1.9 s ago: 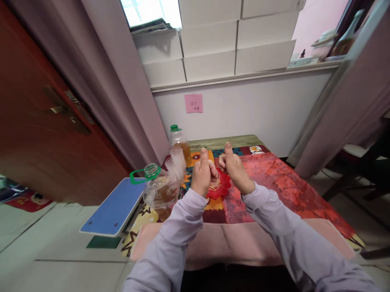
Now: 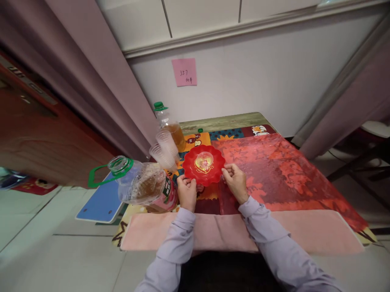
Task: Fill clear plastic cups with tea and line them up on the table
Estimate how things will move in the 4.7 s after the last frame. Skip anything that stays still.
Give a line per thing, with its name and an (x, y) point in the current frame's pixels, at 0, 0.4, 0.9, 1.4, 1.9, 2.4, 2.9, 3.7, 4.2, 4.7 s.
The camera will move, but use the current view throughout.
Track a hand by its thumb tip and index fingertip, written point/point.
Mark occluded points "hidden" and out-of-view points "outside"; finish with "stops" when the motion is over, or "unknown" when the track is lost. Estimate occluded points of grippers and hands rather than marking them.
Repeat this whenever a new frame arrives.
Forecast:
red scalloped plate: (204, 165) (209, 177) (214, 176) (215, 177) (218, 177) stops
uncapped tea bottle with green handle: (148, 185) (148, 185) (148, 185) (148, 185) (148, 185) (152, 186) (175, 183) (183, 182) stops
left hand: (196, 177)/(187, 177) (199, 189)/(191, 188) (206, 186)/(198, 185) (206, 183)/(199, 184) (95, 230)/(96, 226) (119, 190)/(144, 176) (149, 187)/(153, 176) (152, 192)/(164, 184) (178, 205)/(166, 172) (180, 202)/(170, 174)
right hand: (223, 168)/(224, 170) (231, 180)/(232, 183) (235, 178)/(235, 180) (235, 177)/(235, 180) (216, 187)/(214, 185) (168, 213)/(180, 178) (167, 199)/(183, 164) (178, 197)/(194, 166) (179, 201)/(191, 164) unknown

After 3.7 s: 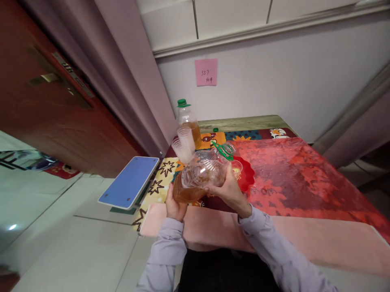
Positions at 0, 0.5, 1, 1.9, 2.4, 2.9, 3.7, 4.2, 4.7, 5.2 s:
uncapped tea bottle with green handle: (202, 175) (201, 173) (201, 173) (200, 183) stops
left hand: (171, 182)/(181, 177) (198, 196)/(186, 164) (201, 193)/(191, 166) (198, 197)/(187, 174) (202, 195)/(189, 173) (200, 194)/(190, 171) (202, 192)/(195, 168) stops

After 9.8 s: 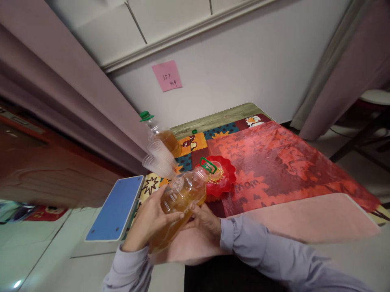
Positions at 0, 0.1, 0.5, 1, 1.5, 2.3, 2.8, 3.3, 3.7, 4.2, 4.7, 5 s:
uncapped tea bottle with green handle: (183, 199) (183, 199) (183, 199) (183, 198) (183, 198) (182, 199) (181, 202) (183, 203) (186, 203) (180, 203) (173, 207) (173, 206)
left hand: (182, 209)/(172, 184) (182, 209)/(172, 184) (182, 210)/(172, 184) (183, 209)/(172, 184) (182, 209)/(172, 184) (182, 211)/(172, 184) (180, 220)/(168, 189) (217, 173)/(188, 150) (199, 163)/(190, 155) (182, 224)/(161, 193) (172, 227)/(153, 204) (173, 227)/(153, 205)
right hand: (190, 206)/(181, 199) (190, 206)/(181, 199) (190, 206)/(181, 199) (190, 205)/(181, 198) (190, 205)/(181, 198) (187, 209)/(182, 198) (185, 217)/(181, 199) unknown

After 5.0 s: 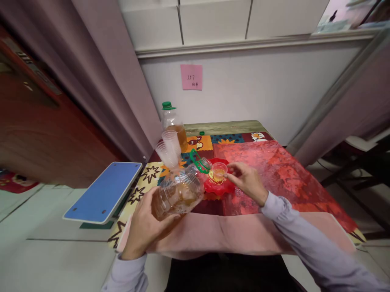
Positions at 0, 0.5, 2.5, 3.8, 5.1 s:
uncapped tea bottle with green handle: (179, 193) (176, 194) (179, 196) (170, 205) (173, 200)
clear plastic cup: (219, 172) (218, 172) (275, 141) stops
left hand: (178, 211)/(160, 188) (176, 212)/(158, 188) (176, 213)/(159, 190) (171, 227)/(151, 196) (171, 221)/(151, 193)
right hand: (224, 176)/(225, 170) (216, 176)/(218, 163) (270, 128)/(278, 127) (171, 160)/(172, 157) (179, 150)/(180, 154)

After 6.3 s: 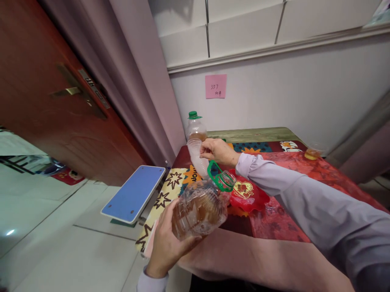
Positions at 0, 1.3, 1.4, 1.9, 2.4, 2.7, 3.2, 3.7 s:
uncapped tea bottle with green handle: (200, 210) (199, 208) (199, 206) (214, 203) stops
clear plastic cup: (196, 148) (245, 183) (245, 182) (250, 181) stops
left hand: (200, 234)/(179, 199) (197, 226)/(179, 196) (197, 226)/(179, 196) (209, 223)/(193, 195) (207, 219)/(190, 193) (210, 218)/(191, 192) (213, 217)/(195, 190) (214, 217)/(194, 190)
right hand: (200, 156)/(203, 155) (244, 187)/(251, 170) (244, 185)/(251, 170) (237, 213)/(233, 187) (225, 227)/(219, 200) (228, 219)/(220, 199) (232, 217)/(221, 201) (232, 220)/(220, 203)

